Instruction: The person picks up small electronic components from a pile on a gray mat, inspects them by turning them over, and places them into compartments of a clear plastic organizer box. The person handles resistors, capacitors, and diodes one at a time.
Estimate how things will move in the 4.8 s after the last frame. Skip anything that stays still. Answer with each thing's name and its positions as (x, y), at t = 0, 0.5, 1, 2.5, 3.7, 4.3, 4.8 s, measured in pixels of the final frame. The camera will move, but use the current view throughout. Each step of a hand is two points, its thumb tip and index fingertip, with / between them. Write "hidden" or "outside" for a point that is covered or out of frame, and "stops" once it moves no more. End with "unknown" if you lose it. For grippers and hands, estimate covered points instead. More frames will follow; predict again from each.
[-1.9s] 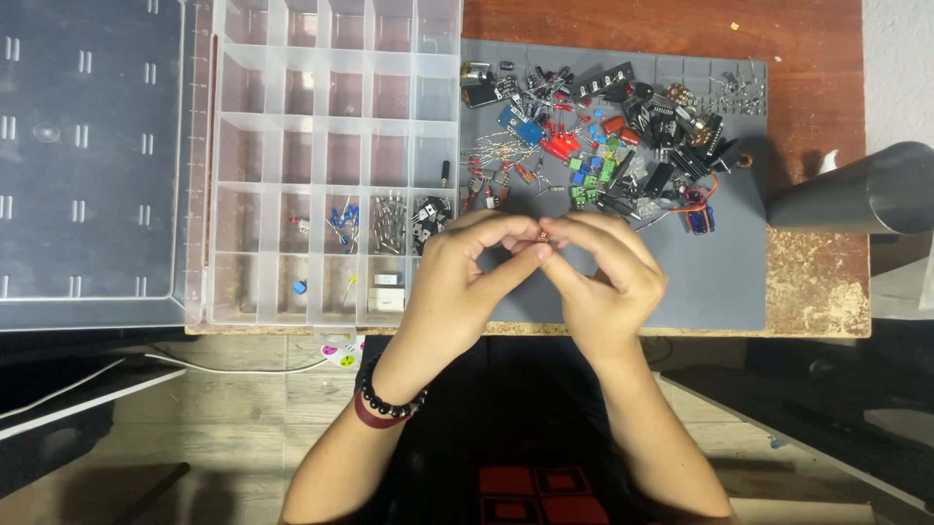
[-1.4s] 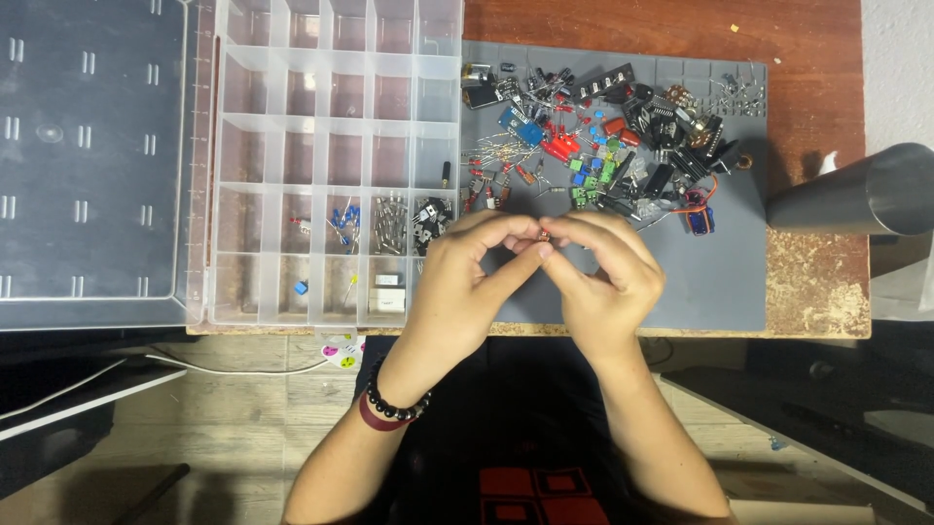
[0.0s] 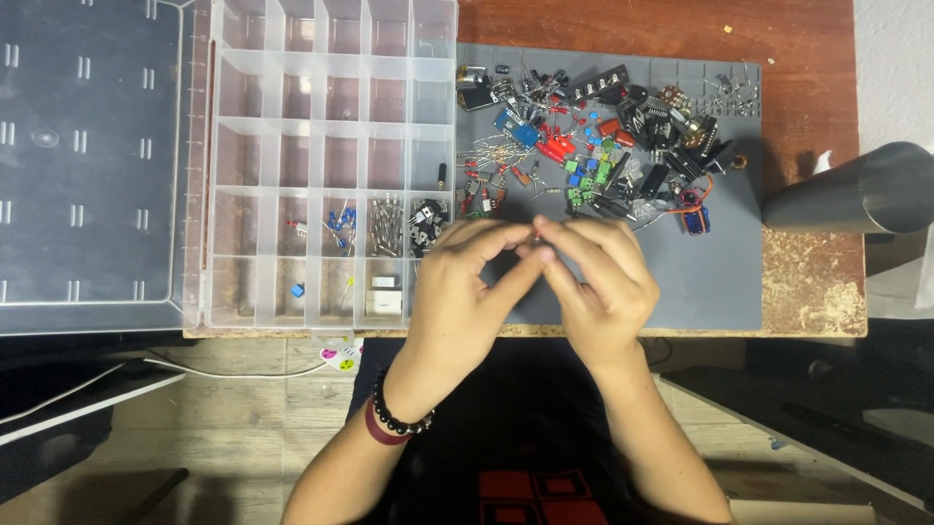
small red and white component: (536, 238) (541, 239) (542, 241) (272, 223) (290, 227) stops
small red and white component: (499, 194) (499, 194) (499, 194) (499, 194) hidden (539, 202) (520, 219)
left hand: (548, 252)/(535, 236) (545, 255)/(539, 237) (554, 261)/(541, 240) (265, 232)/(272, 209) (442, 233)/(448, 227) (505, 237)/(510, 203) (513, 230)/(520, 213)
right hand: (537, 239)/(541, 224) (531, 241)/(543, 223) (537, 245)/(544, 232) (526, 239)/(526, 235) (503, 213)/(495, 190) (542, 209)/(541, 187) (530, 245)/(546, 211)

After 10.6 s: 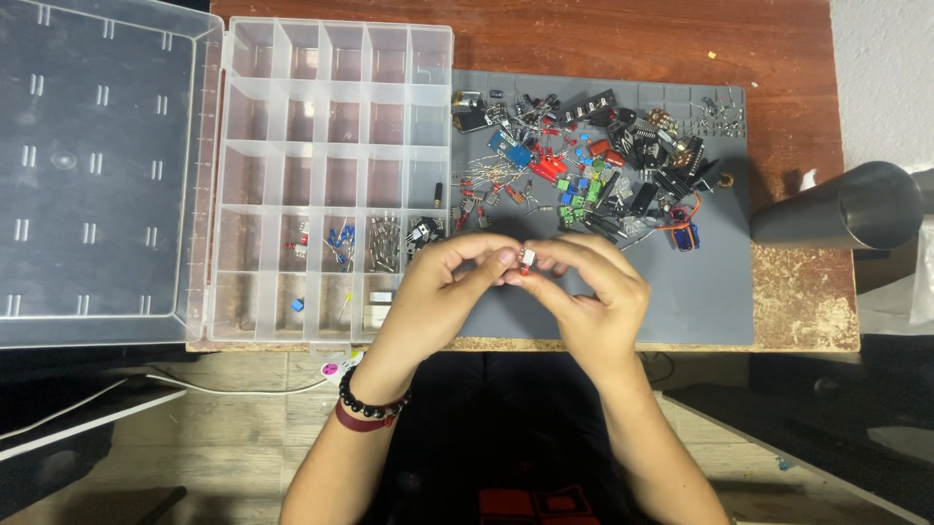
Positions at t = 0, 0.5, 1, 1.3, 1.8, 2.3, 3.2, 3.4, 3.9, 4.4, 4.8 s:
small red and white component: (525, 261) (529, 263) (525, 257) (517, 257) (418, 248) hidden hidden hidden hidden hidden hidden
small red and white component: (515, 194) (515, 194) (515, 194) (515, 194) (515, 194) (515, 194) (516, 196) (517, 204) (520, 270) (531, 270) (530, 271)
left hand: (512, 255)/(527, 247) (519, 271)/(528, 253) (521, 263)/(527, 241) (520, 265)/(519, 237) (418, 252)/(417, 236) (299, 247)/(294, 230) (318, 260)/(329, 240) (372, 261)/(382, 243) (513, 269)/(527, 248) (519, 264)/(541, 264) (525, 267)/(548, 266)
right hand: (512, 271)/(528, 243) (533, 263)/(516, 245) (529, 266)/(532, 237) (523, 265)/(527, 252) (513, 277)/(513, 269) (548, 255)/(547, 247) (528, 203)/(531, 197) (528, 213)/(530, 206) (522, 267)/(526, 260) (532, 273)/(537, 261) (532, 273)/(536, 266)

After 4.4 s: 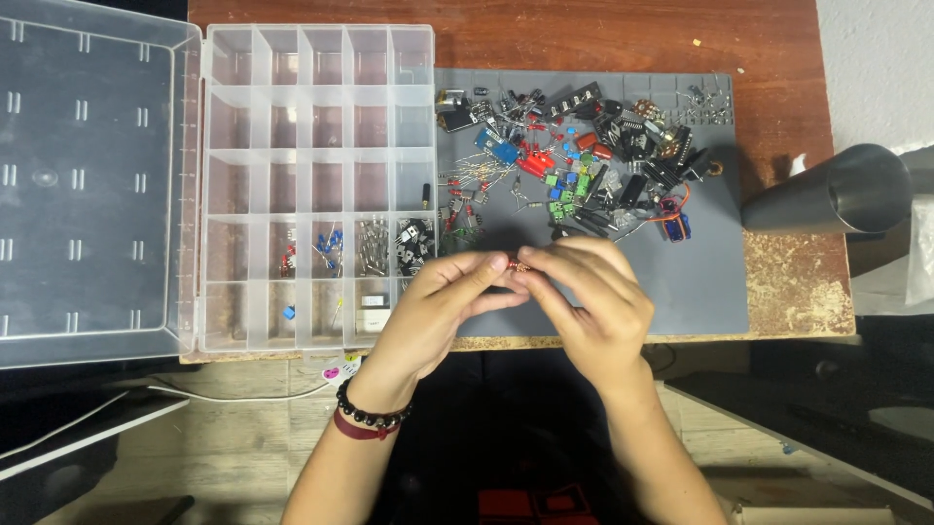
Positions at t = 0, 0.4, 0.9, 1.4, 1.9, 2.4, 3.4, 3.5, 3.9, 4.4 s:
small red and white component: (515, 267) (513, 268) (512, 266) (508, 263) (512, 267) (536, 243) (512, 263) (509, 269) (513, 288) (517, 273)
left hand: (505, 260)/(530, 259) (511, 264)/(536, 260) (510, 264)/(530, 256) (507, 259)/(528, 254) (510, 262)/(529, 257) (508, 268)/(507, 236) (499, 257)/(517, 244) (503, 261)/(522, 249) (511, 276)/(532, 272) (508, 265)/(527, 260)
right hand: (519, 269)/(522, 257) (518, 269)/(522, 262) (513, 267)/(519, 260) (513, 265)/(516, 261) (511, 266)/(515, 262) (536, 257)/(542, 232) (517, 280)/(522, 242) (513, 284)/(514, 245) (501, 299)/(504, 259) (506, 275)/(505, 244)

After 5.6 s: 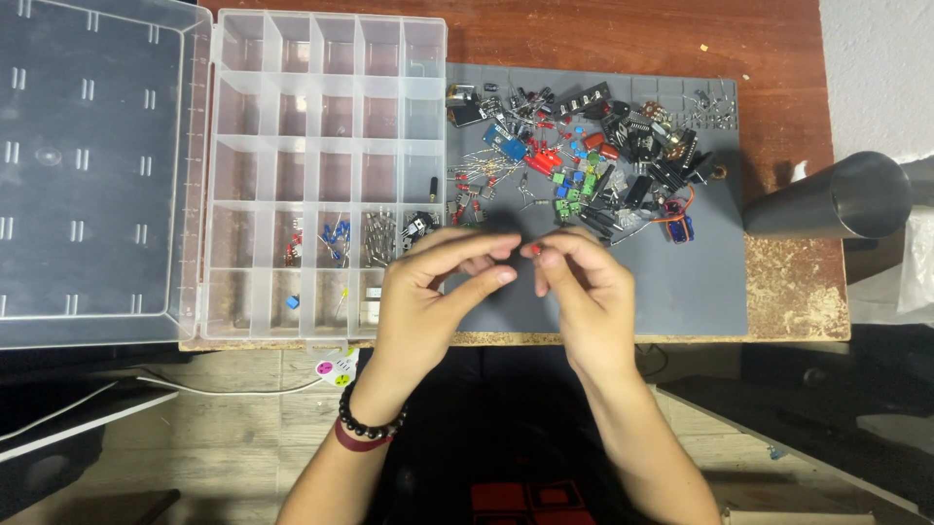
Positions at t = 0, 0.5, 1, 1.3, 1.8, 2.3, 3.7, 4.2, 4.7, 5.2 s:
small red and white component: (536, 251) (520, 264) (522, 266) (523, 270) (522, 271) (521, 270) (329, 241) (293, 244) hidden hidden
left hand: (513, 275)/(512, 238) (524, 279)/(525, 237) (522, 279)/(530, 239) (526, 281)/(532, 245) (523, 283)/(528, 252) (522, 280)/(532, 249) (333, 253)/(321, 234) (285, 256)/(285, 237) (268, 268)/(292, 256) (287, 266)/(308, 249)
right hand: (549, 244)/(530, 247) (533, 258)/(512, 263) (530, 263)/(505, 260) (532, 264)/(504, 263) (528, 261)/(499, 264) (526, 262)/(500, 265) (563, 269)/(555, 295) (566, 270)/(558, 297) (556, 252)/(554, 266) (525, 221)/(516, 205)

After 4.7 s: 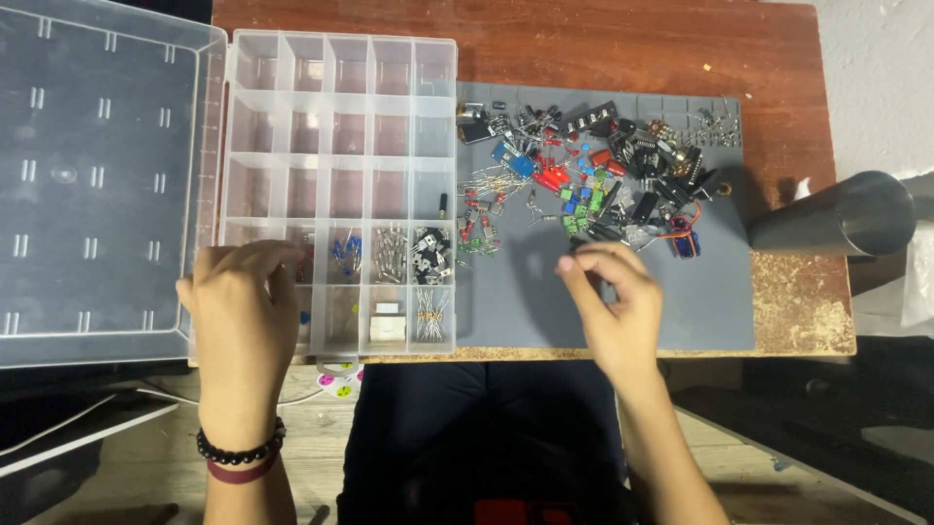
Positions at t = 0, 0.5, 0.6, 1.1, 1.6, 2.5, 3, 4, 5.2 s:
small red component with metal pins: (498, 198) (498, 198) (502, 203) (519, 217) (535, 232) (526, 258) (533, 257) hidden (532, 262)
left hand: (278, 275)/(303, 262) (298, 273)/(319, 256) (314, 275)/(336, 259) (360, 280)/(386, 260) (453, 277)/(473, 255) (525, 274)/(530, 237) (526, 276)/(530, 260) (527, 284)/(530, 244) (518, 262)/(535, 246)
right hand: (564, 260)/(562, 273) (532, 230)/(524, 214) (520, 219)/(504, 196) (510, 228)/(506, 217) (540, 235)/(534, 218) (528, 273)/(527, 262) (527, 276)/(531, 239) (510, 298)/(519, 259) (526, 267)/(536, 238)

